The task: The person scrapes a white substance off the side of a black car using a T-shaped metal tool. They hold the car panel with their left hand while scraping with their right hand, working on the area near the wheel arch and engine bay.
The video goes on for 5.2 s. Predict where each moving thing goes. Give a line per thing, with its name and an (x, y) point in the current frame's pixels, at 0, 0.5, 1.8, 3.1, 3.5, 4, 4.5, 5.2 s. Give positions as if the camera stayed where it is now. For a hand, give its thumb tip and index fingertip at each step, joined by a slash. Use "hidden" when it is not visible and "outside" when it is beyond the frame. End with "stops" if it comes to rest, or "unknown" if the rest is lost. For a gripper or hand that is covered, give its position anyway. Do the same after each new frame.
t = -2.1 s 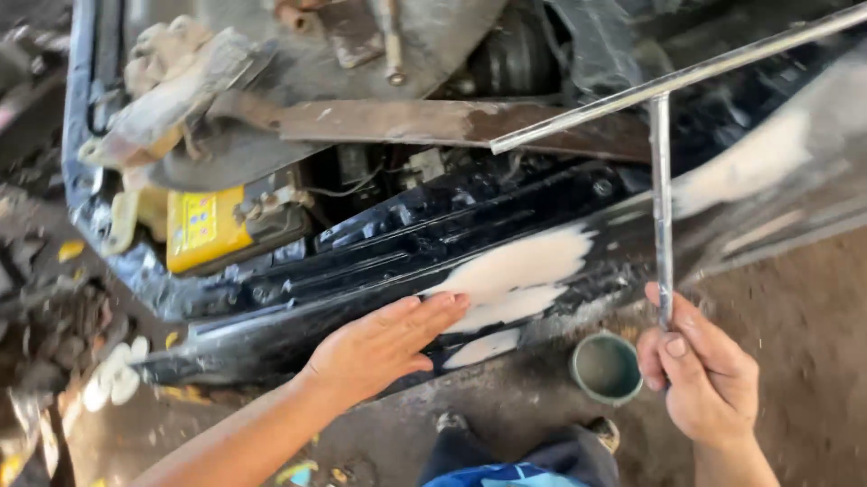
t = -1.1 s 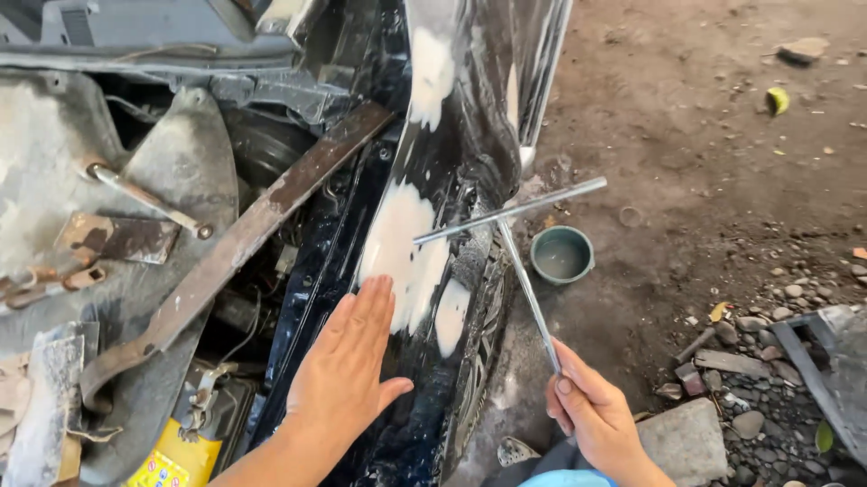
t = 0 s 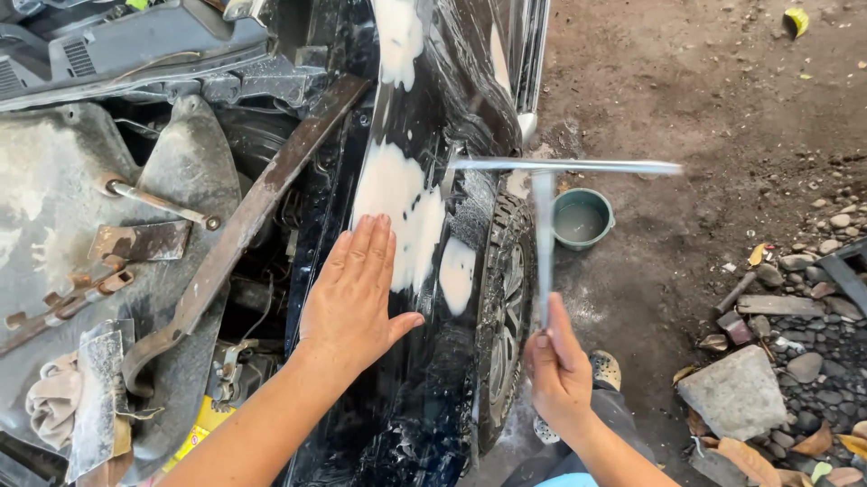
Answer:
T-shaped metal tool: (543, 189) (475, 224) (564, 204) (483, 196) (525, 193) (485, 195) (486, 203) (517, 214)
left hand: (420, 318)/(392, 228) (424, 320)/(392, 231) (423, 300)/(375, 223) (419, 300)/(375, 223) (416, 290)/(355, 215) (417, 289)/(359, 216) (415, 286)/(360, 212) (417, 286)/(366, 210)
right hand: (533, 344)/(547, 302) (497, 359)/(499, 338) (514, 352)/(535, 312) (497, 335)/(510, 293) (505, 341)/(521, 300) (496, 334)/(509, 293) (492, 342)/(503, 300) (520, 346)/(529, 310)

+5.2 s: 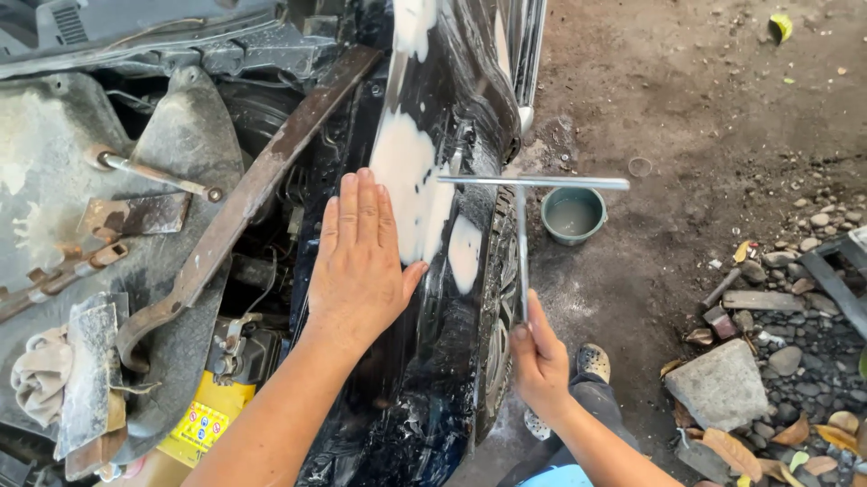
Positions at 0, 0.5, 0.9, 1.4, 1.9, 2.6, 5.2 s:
T-shaped metal tool: (520, 202) (573, 248) (598, 253) (532, 258) (490, 265) (484, 264) (468, 250)
left hand: (424, 264)/(377, 185) (449, 238)/(431, 155) (466, 199)/(452, 111) (452, 288)/(431, 205) (418, 276)/(401, 207) (416, 262)/(399, 207) (422, 265)/(406, 246)
right hand: (519, 332)/(529, 296) (574, 377)/(587, 341) (588, 381)/(605, 344) (560, 385)/(561, 352) (537, 385)/(529, 349) (536, 387)/(530, 349) (531, 378)/(523, 344)

